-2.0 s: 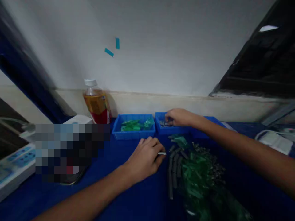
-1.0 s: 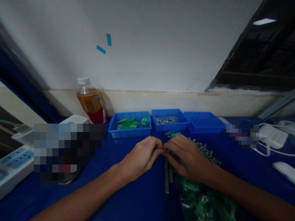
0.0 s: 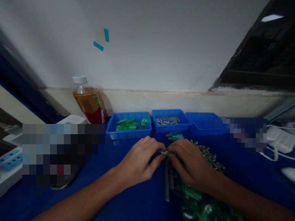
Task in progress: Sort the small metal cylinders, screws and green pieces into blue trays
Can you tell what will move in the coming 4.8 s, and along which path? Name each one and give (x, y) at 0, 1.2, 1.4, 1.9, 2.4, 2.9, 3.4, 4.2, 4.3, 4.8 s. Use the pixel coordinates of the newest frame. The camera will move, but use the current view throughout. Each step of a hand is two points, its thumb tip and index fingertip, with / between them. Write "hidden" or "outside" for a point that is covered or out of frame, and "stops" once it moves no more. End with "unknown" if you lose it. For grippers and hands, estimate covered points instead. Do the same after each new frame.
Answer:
small metal cylinder: (164, 153) (165, 154) (166, 153) (173, 135) hidden hidden hidden hidden hidden hidden
left hand: (163, 156)/(165, 152) (161, 158)/(165, 152) (162, 156)/(164, 155) (164, 160)/(164, 159) (166, 171)/(172, 167) (160, 174)/(173, 175) (168, 186)/(167, 179) (172, 170)/(177, 171) (172, 173)/(177, 169) (172, 163)/(169, 170)
right hand: (171, 155)/(167, 154) (172, 156)/(168, 155) (171, 158)/(167, 152) (181, 139)/(176, 133) (183, 119)/(182, 120) (181, 122)/(179, 121) (190, 157)/(190, 158) (180, 177)/(175, 174) (181, 172)/(178, 171) (181, 175)/(177, 171)

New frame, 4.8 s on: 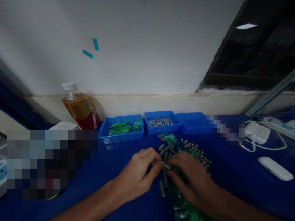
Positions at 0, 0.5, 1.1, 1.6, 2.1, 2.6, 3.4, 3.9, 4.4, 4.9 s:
small metal cylinder: (167, 166) (157, 119) hidden hidden hidden hidden hidden hidden hidden hidden
small metal cylinder: hidden hidden (159, 150) (156, 152) (158, 149) (156, 155) (157, 151) hidden hidden hidden
small metal cylinder: (162, 188) (162, 188) (162, 188) (162, 188) (162, 188) (162, 188) (162, 188) (162, 181) (159, 164) (164, 167)
left hand: (162, 161)/(160, 168) (159, 165)/(161, 163) (156, 150)/(155, 157) (154, 146)/(153, 161) (156, 149)/(157, 153) (155, 149)/(154, 162) (154, 146)/(154, 160) (166, 176)/(165, 175) (157, 170)/(164, 163) (162, 170)/(164, 159)
right hand: (171, 173)/(167, 169) (159, 119)/(160, 119) (154, 123)/(152, 126) (160, 154)/(157, 153) (159, 154)/(157, 150) (158, 156)/(161, 160) (161, 155)/(159, 153) (156, 116)/(156, 114) (175, 165)/(168, 158) (165, 171)/(166, 168)

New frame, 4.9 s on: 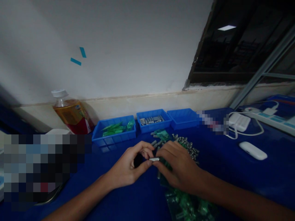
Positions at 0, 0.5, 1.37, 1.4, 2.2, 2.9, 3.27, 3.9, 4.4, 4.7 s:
small metal cylinder: hidden hidden hidden hidden (159, 159) (156, 131) hidden hidden hidden hidden
left hand: (153, 162)/(155, 153) (151, 158)/(153, 161) (155, 153)/(155, 146) (156, 153)/(154, 145) (159, 168)/(161, 162) (155, 152)/(153, 148) (152, 146)/(153, 143) (146, 145)/(149, 143) (150, 146)/(151, 144) (152, 145)/(152, 142)
right hand: (156, 163)/(157, 161) (156, 164)/(154, 157) (156, 116)/(159, 115) (155, 117)/(158, 114) (162, 163)/(163, 161) (159, 134)/(160, 135) (150, 117)/(150, 112) (157, 145)/(154, 140) (153, 145)/(153, 144) (153, 143)/(154, 142)

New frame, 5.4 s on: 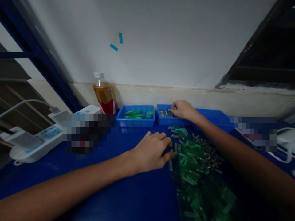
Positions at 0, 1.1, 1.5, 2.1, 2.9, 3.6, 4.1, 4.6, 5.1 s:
small metal cylinder: hidden (165, 142) (168, 143) (171, 111) hidden hidden hidden hidden hidden
small metal cylinder: (171, 165) (171, 165) (171, 165) (170, 158) (168, 148) (168, 147) (167, 146) (174, 111) hidden
left hand: (174, 155)/(171, 149) (166, 147)/(166, 141) (165, 143)/(165, 146) (167, 168)/(172, 168) (163, 149)/(166, 150) (165, 146)/(164, 149) (166, 146)/(164, 149) (171, 169)/(185, 161) (168, 164)/(175, 157)
right hand: (172, 111)/(172, 110) (170, 144)/(168, 145) (170, 146)/(166, 143) (172, 111)/(173, 112) (167, 149)/(168, 150) (169, 150)/(168, 149) (168, 151)/(168, 146) (176, 111)/(177, 114) (173, 113)/(174, 114)

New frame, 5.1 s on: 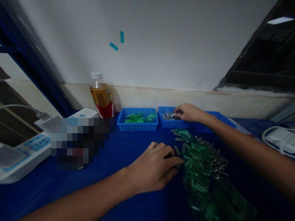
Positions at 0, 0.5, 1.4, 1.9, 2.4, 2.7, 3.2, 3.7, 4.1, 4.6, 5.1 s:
small metal cylinder: hidden (175, 160) (173, 155) (175, 151) (175, 114) (165, 111) hidden hidden hidden hidden hidden
left hand: (177, 171)/(184, 163) (168, 162)/(174, 161) (169, 151)/(172, 155) (172, 154)/(173, 154) (177, 169)/(187, 151) (171, 164)/(183, 159) (166, 153)/(177, 149) (167, 147)/(173, 148) (169, 149)/(173, 145) (171, 150)/(172, 153) (172, 153)/(173, 152)
right hand: (174, 116)/(175, 116) (180, 112)/(181, 112) (175, 162)/(172, 156) (177, 157)/(175, 153) (177, 116)/(176, 117) (166, 112)/(165, 111) (165, 111)/(165, 109) (174, 155)/(171, 151) (174, 153)/(173, 155) (175, 156)/(174, 152) (177, 154)/(175, 154)

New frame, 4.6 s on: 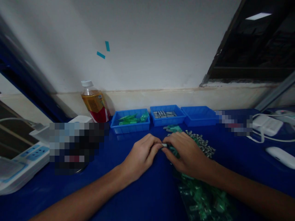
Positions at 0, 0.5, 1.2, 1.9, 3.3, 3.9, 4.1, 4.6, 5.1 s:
small metal cylinder: (164, 145) (163, 145) (164, 144) (164, 145) (157, 114) hidden hidden hidden hidden
small bag of green pieces: hidden hidden hidden hidden (175, 151) (170, 146) (174, 154) (180, 149) (177, 148)
left hand: (160, 144)/(162, 147) (162, 147)/(163, 146) (161, 147)/(164, 144) (161, 147)/(162, 145) (163, 156)/(164, 158) (159, 147)/(160, 150) (161, 149)/(162, 151) (166, 164)/(174, 167) (172, 150)/(174, 156)
right hand: (164, 149)/(164, 146) (166, 148)/(166, 148) (166, 149)/(165, 145) (167, 149)/(165, 147) (157, 115)/(156, 114) (172, 138)/(169, 140) (185, 149)/(174, 152) (185, 143)/(179, 134) (193, 160)/(180, 162)

